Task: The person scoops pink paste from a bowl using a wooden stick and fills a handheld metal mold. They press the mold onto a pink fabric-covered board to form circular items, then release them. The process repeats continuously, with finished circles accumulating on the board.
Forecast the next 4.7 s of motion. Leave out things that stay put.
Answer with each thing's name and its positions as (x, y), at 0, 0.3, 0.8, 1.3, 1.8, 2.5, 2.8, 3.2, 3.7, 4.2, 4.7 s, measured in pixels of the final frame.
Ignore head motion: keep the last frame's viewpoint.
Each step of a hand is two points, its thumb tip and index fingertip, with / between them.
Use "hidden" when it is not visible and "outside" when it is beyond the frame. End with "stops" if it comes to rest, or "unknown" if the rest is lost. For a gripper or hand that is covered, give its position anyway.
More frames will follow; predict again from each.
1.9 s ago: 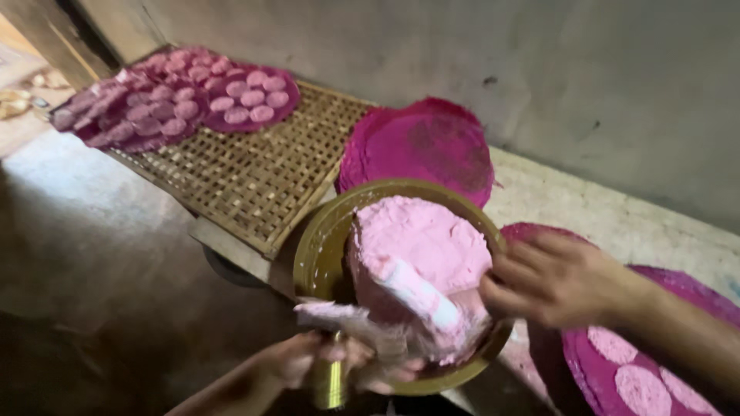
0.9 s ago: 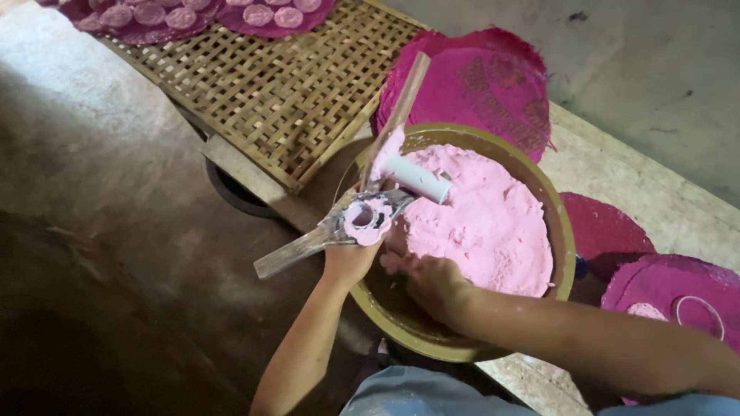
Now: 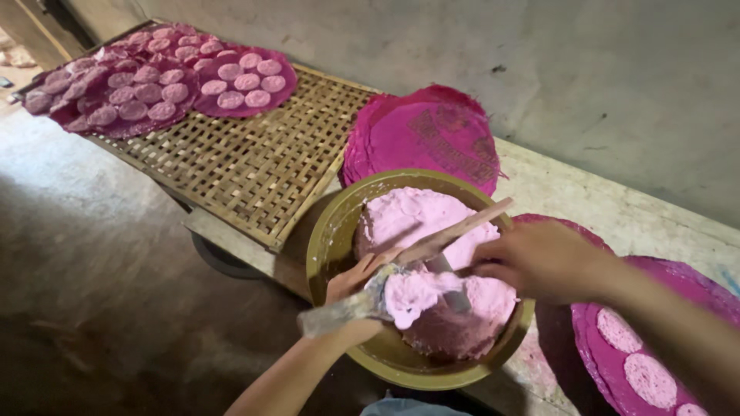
wooden-handled press mold with brass barrel: (395, 283) (386, 280) (389, 276) (385, 260) (385, 265) (362, 225) (331, 207) (587, 338) outside outside outside
flat wooden stick: (456, 274) (462, 276) (474, 279) (447, 275) (422, 271) (411, 277) (431, 322) (459, 336) stops
round pink fabric sheet with paste circles: (665, 347) (665, 347) (665, 347) (665, 347) (665, 347) (665, 347) (665, 347) (665, 347) (665, 347) (729, 379) (648, 378)
round black board with stacked pink fabric: (665, 352) (665, 352) (665, 352) (665, 352) (665, 352) (665, 352) (665, 352) (665, 352) (665, 352) (720, 382) (646, 381)
left hand: (403, 295)/(393, 253) (393, 293)/(396, 264) (391, 291)/(396, 252) (403, 285)/(410, 266) (394, 288)/(394, 256) (365, 247)/(353, 210) (346, 235)/(332, 220) (536, 393)/(557, 362) outside (673, 360)/(690, 330) (556, 328)/(546, 310)
right hand: (477, 278)/(471, 272) (450, 308)/(439, 292) (445, 311)/(423, 279) (455, 281)/(442, 271) (464, 292)/(456, 278) (420, 292)/(411, 266) (465, 335)/(442, 311) (698, 300)/(618, 235) outside outside outside

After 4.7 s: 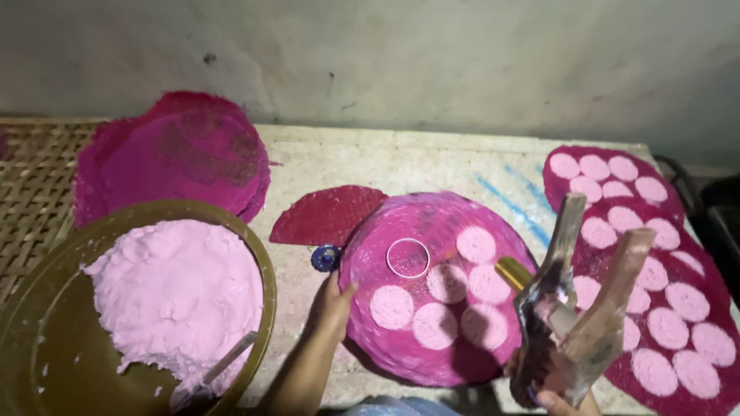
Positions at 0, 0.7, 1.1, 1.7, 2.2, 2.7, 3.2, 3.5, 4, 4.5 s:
wooden-handled press mold with brass barrel: (564, 318) (540, 302) (481, 283) (422, 249) (417, 249) (405, 244) (413, 241) (411, 239) (521, 266) (560, 297)
thin white ring: (408, 258) (406, 271) (405, 271) (399, 272) (399, 272) (399, 272) (399, 272) (399, 272) (409, 272) (408, 263)
round pink fabric sheet with paste circles: (437, 287) (432, 270) stops
round black board with stacked pink fabric: (437, 289) (434, 270) stops
left hand: (357, 281)/(350, 266) (401, 312)/(407, 288) (416, 264)/(425, 244) (343, 205)/(352, 198) (339, 211)/(353, 207) (326, 192)/(343, 192) (345, 192)/(357, 190) (340, 184)/(356, 181) (404, 305)/(408, 256) (407, 294)/(410, 238)
right hand: (535, 376)/(525, 323) (524, 382)/(514, 329) (516, 348)/(479, 327) (460, 256)/(476, 304) (447, 253)/(474, 304) (433, 255)/(446, 289) (445, 245)/(455, 277) (443, 250)/(447, 275) (551, 316)/(502, 293) (591, 346)/(534, 317)

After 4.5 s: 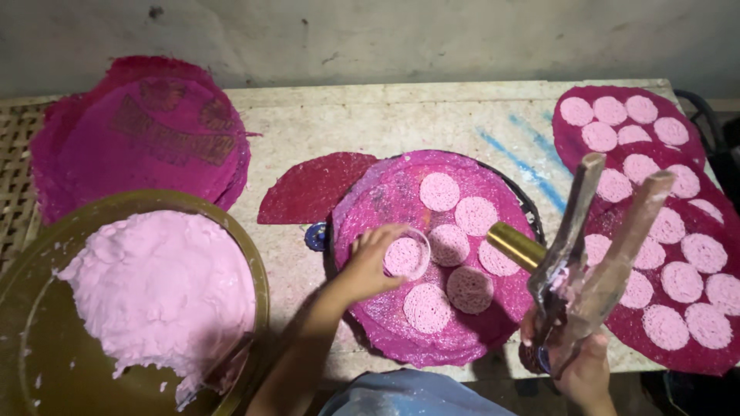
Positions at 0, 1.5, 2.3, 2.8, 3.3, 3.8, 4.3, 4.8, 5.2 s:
wooden-handled press mold with brass barrel: (572, 283) (395, 196) (396, 198) (406, 187) (418, 179) (502, 197) (553, 235) (560, 247) (564, 250)
thin white ring: (406, 254) (397, 215) (397, 215) (397, 215) (402, 216) stops
left hand: (407, 285)/(407, 225) (307, 153)/(327, 164) (318, 155)/(333, 167) (329, 146)/(342, 155) (369, 172)/(404, 192) (390, 227)/(404, 208) (398, 238)/(405, 216) (420, 236)/(395, 189) (424, 234)/(397, 189)
right hand: (608, 338)/(543, 303) (423, 197)/(442, 226) (421, 198)/(442, 231) (431, 186)/(452, 217) (451, 185)/(461, 210) (533, 225)/(500, 248) (582, 273)/(535, 280) (589, 283)/(541, 289) (591, 287)/(544, 288)

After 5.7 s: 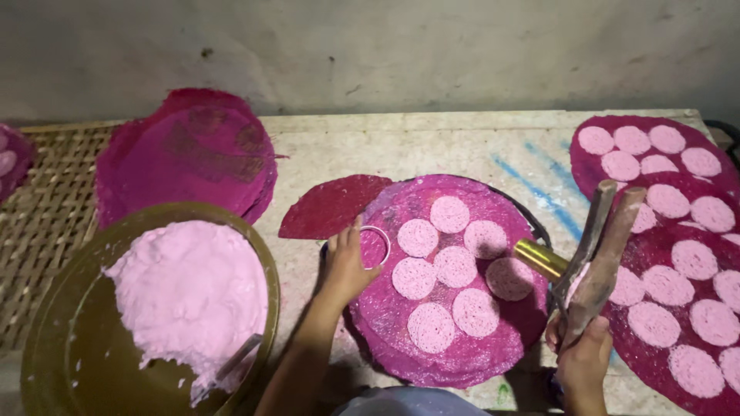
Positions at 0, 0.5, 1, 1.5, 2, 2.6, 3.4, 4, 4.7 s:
wooden-handled press mold with brass barrel: (582, 280) (572, 284) outside outside (75, 378) outside (17, 355) (24, 349) (109, 348)
flat wooden stick: (235, 361) (235, 361) (235, 361) (235, 361) (235, 361) (161, 378) (218, 354) (221, 403) (158, 347)
left hand: (381, 268)/(356, 213) (385, 266)/(352, 215) outside/(430, 386) outside/(231, 384) outside/(93, 412) outside (31, 360)/outside (39, 354)/outside (128, 373)/(113, 337)
right hand: (613, 321)/(560, 322) (586, 324)/(558, 321) outside/(465, 386) outside (104, 344)/(58, 318) (139, 408)/(151, 390) (203, 371)/(196, 355) (215, 412)/(207, 403) (126, 360)/(126, 352)

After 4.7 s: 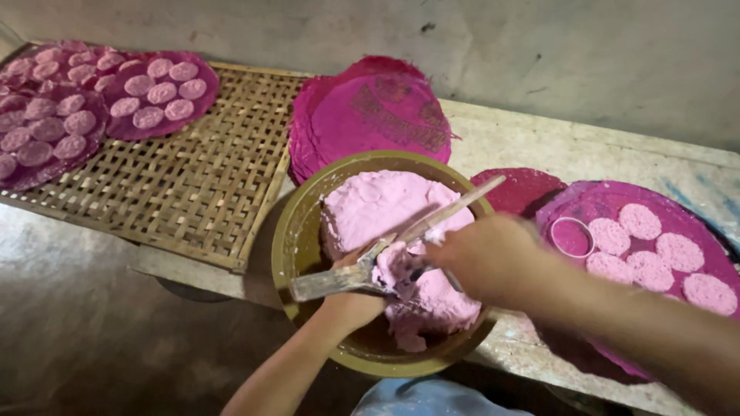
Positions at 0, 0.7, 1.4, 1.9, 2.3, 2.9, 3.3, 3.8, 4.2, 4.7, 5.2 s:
wooden-handled press mold with brass barrel: (387, 260) (369, 270) (347, 255) (335, 229) (368, 227) (682, 387) (722, 369) outside outside (693, 305) (643, 273)
flat wooden stick: (437, 270) (453, 275) (453, 265) (400, 292) (426, 302) (466, 317) stops
round pink fabric sheet with paste circles: (645, 274) (645, 274) (645, 274) (645, 274) (645, 274) (645, 274) (645, 274) (634, 285) (641, 290) (667, 285) (667, 285)
round black board with stacked pink fabric: (645, 276) (645, 276) (645, 276) (645, 276) (645, 276) (645, 276) (645, 276) (630, 288) (629, 291) (665, 283) (665, 283)
left hand: (404, 287)/(392, 251) (377, 280)/(377, 240) (351, 263)/(351, 239) (343, 256)/(326, 208) (374, 278)/(375, 263) (655, 397)/(650, 361) (693, 405)/(690, 358) (553, 263)/(541, 238) (564, 334)/(534, 302) (580, 220)/(633, 194) (538, 222)/(553, 218)
right hand: (461, 268)/(441, 264) (440, 308)/(435, 285) (440, 286)/(426, 270) (408, 299)/(395, 272) (463, 303)/(455, 253) outside outside outside outside/(738, 345) outside/(707, 367) (696, 281)/(710, 336)

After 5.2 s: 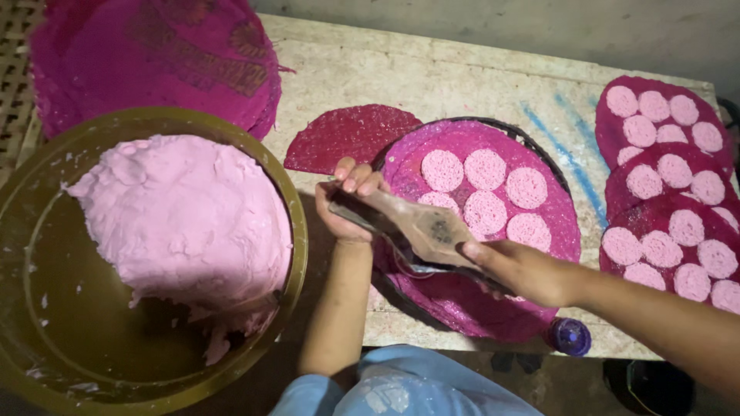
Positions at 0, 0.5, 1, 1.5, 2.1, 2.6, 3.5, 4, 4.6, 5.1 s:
wooden-handled press mold with brass barrel: (425, 237) (439, 228) (425, 238) (430, 228) (519, 250) (592, 278) (322, 100) (303, 122) stops
thin white ring: (416, 257) (416, 257) (416, 257) (416, 257) (426, 258) (427, 258) (333, 305) (335, 310) (334, 304) hidden
round pink fabric sheet with paste circles: (476, 229) (476, 229) (476, 229) (476, 229) (476, 229) (476, 229) (476, 229) (476, 229) (456, 225) (467, 229)
left hand: (319, 190)/(338, 181) (350, 175)/(361, 174) (328, 180)/(352, 181) (335, 169)/(356, 171) (413, 283)/(391, 222) (425, 282)/(401, 225) (346, 325)/(313, 272) (352, 275)/(348, 251) (385, 205)/(378, 191) (395, 196)/(405, 180)
right hand: (469, 242)/(487, 289) (474, 243)/(486, 242) (463, 251)/(469, 275) (461, 240)/(468, 263) (563, 309)/(513, 273) (620, 338)/(568, 292) (320, 142)/(347, 131) (419, 160)/(438, 130) (544, 221)/(549, 218) (556, 210)/(561, 205)

